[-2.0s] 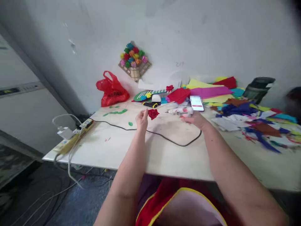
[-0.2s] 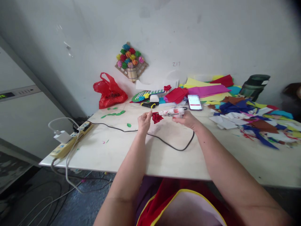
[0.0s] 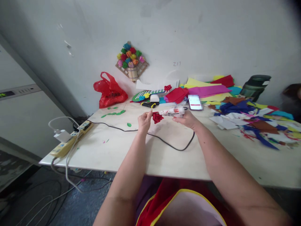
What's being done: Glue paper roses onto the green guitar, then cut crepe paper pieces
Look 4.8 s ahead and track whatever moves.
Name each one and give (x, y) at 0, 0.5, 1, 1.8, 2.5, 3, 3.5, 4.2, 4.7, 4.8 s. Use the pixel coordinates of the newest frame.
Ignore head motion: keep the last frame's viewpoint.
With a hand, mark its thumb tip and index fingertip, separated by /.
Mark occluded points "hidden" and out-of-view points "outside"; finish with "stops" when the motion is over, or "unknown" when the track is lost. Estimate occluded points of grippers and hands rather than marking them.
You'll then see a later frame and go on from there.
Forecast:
red paper rose: (157, 117) (158, 118) (157, 117) (155, 117) (144, 112) (150, 116) (153, 118) (159, 123) (160, 120) (159, 119)
white hot glue gun: (175, 112) (175, 112) (175, 111) (191, 99) (176, 110) (162, 118) stops
left hand: (152, 111)/(153, 116) (152, 111)/(153, 116) (152, 110)/(153, 116) (151, 110)/(151, 115) (136, 108)/(137, 112) (145, 110)/(144, 114) (149, 111)/(148, 115) (157, 116)/(156, 120) (161, 122)/(160, 115) (162, 124)/(160, 117)
right hand: (173, 119)/(174, 118) (173, 119)/(170, 113) (173, 119)/(171, 114) (185, 106)/(186, 108) (179, 117)/(179, 110) (168, 121)/(163, 116) (164, 121)/(160, 116) (165, 122)/(158, 118) (166, 120)/(159, 115) (166, 120)/(159, 115)

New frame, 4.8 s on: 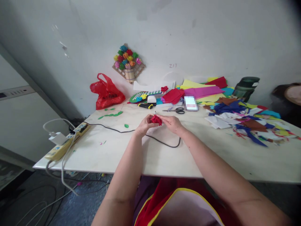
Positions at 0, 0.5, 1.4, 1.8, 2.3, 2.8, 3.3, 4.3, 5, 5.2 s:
red paper rose: (156, 120) (157, 121) (156, 122) (155, 120) (153, 119) (150, 117) (149, 117) (154, 118) (158, 119) (159, 119)
thin wooden stick: hidden hidden hidden (159, 117) (161, 117) (161, 116) (174, 112) (197, 124) stops
left hand: (158, 124)/(157, 117) (158, 122)/(156, 119) (158, 122)/(156, 120) (157, 121)/(155, 118) (154, 119)/(153, 115) (151, 117)/(149, 114) (150, 117)/(149, 114) (154, 118)/(153, 114) (160, 119)/(158, 113) (159, 118)/(158, 113)
right hand: (162, 120)/(156, 115) (163, 120)/(157, 115) (163, 121)/(156, 115) (163, 120)/(158, 114) (162, 120)/(157, 115) (165, 120)/(161, 117) (177, 114)/(175, 113) (164, 115)/(163, 114) (161, 120)/(161, 117) (161, 120)/(161, 118)

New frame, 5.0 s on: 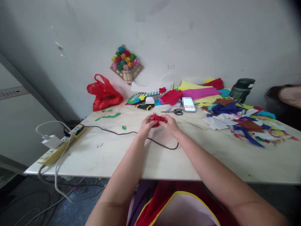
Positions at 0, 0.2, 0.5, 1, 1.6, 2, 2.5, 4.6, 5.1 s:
red paper rose: (157, 121) (157, 121) (158, 122) (157, 129) (159, 131) stops
left hand: (158, 121)/(156, 114) (157, 119)/(156, 114) (150, 116)/(151, 116) unknown
right hand: (159, 121)/(159, 118) (159, 121)/(159, 119) (160, 122)/(159, 120) (159, 128)/(156, 126) (159, 125)/(161, 124) (163, 118)/(165, 122) (162, 110)/(162, 112) unknown

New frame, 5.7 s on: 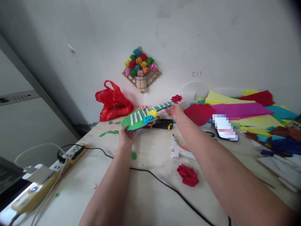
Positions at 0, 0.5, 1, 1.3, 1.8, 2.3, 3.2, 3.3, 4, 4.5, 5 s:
green paper guitar: (142, 117) (146, 112) (170, 121) (188, 126) (203, 142) (180, 136) (167, 131) (169, 132) (187, 140) (145, 124) (163, 124)
left hand: (128, 127)/(128, 125) (136, 127)/(133, 125) (168, 142)/(158, 135) (173, 146)/(164, 137) (179, 159)/(172, 142) (167, 153)/(160, 141) (160, 149)/(153, 138) (161, 149)/(154, 138) (167, 154)/(164, 143) (142, 142)/(146, 136) (157, 144)/(159, 140)
right hand: (171, 104)/(169, 105) (166, 127)/(161, 124) (180, 132)/(182, 134) (203, 139)/(204, 139) (221, 144)/(223, 153) (243, 139)/(237, 141) (223, 143)/(221, 152) (223, 145)/(220, 142) (219, 145)/(214, 146) (219, 147)/(213, 150) (217, 146)/(213, 149)

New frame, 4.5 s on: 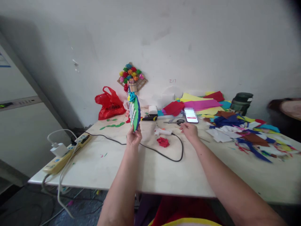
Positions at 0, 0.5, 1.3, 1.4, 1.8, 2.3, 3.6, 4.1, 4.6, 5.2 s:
red paper rose: (163, 142) (163, 142) (163, 142) (162, 142) (164, 145) (164, 145) (173, 117) (168, 116) stops
green paper guitar: (135, 110) (144, 108) (147, 111) (148, 111) (148, 111) (147, 111) (152, 113) stops
left hand: (134, 125)/(136, 121) (143, 124)/(145, 122) (145, 125)/(142, 122) (145, 125)/(142, 122) (145, 125)/(142, 122) (145, 125)/(142, 122) (149, 126)/(146, 123) stops
right hand: (181, 124)/(180, 127) (181, 124)/(180, 127) (163, 139)/(164, 140) (163, 140)/(163, 141) (164, 143)/(163, 142) (165, 144)/(165, 145) (176, 119)/(175, 118) (171, 117)/(172, 116) stops

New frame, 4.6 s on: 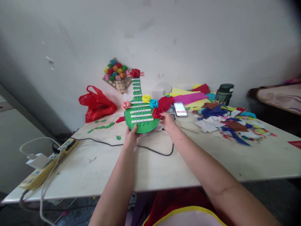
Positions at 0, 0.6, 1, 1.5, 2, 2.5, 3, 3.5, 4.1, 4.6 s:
red paper rose: (157, 113) (157, 113) (156, 113) (154, 114) (153, 113) (155, 138) (152, 141) stops
white hot glue gun: (159, 127) (159, 127) (159, 127) (159, 127) (159, 127) (159, 127) (159, 127) (153, 128) (169, 112) (166, 114)
green paper guitar: (140, 111) (140, 111) (139, 111) (138, 112) (135, 111) (130, 110) (131, 109) (131, 109) (132, 109) (133, 110)
left hand: (138, 125)/(135, 122) (138, 125)/(135, 122) (137, 125)/(134, 121) (134, 125)/(132, 122) (132, 125)/(129, 122) (129, 125)/(126, 122) (130, 124)/(127, 121) stops
right hand: (161, 114)/(161, 113) (160, 113)/(161, 113) (159, 113)/(160, 113) (157, 114)/(158, 114) (156, 114)/(157, 113) (159, 137)/(153, 135) (158, 128)/(157, 128) (157, 131)/(155, 125) (166, 118)/(166, 118) (162, 119)/(163, 119)

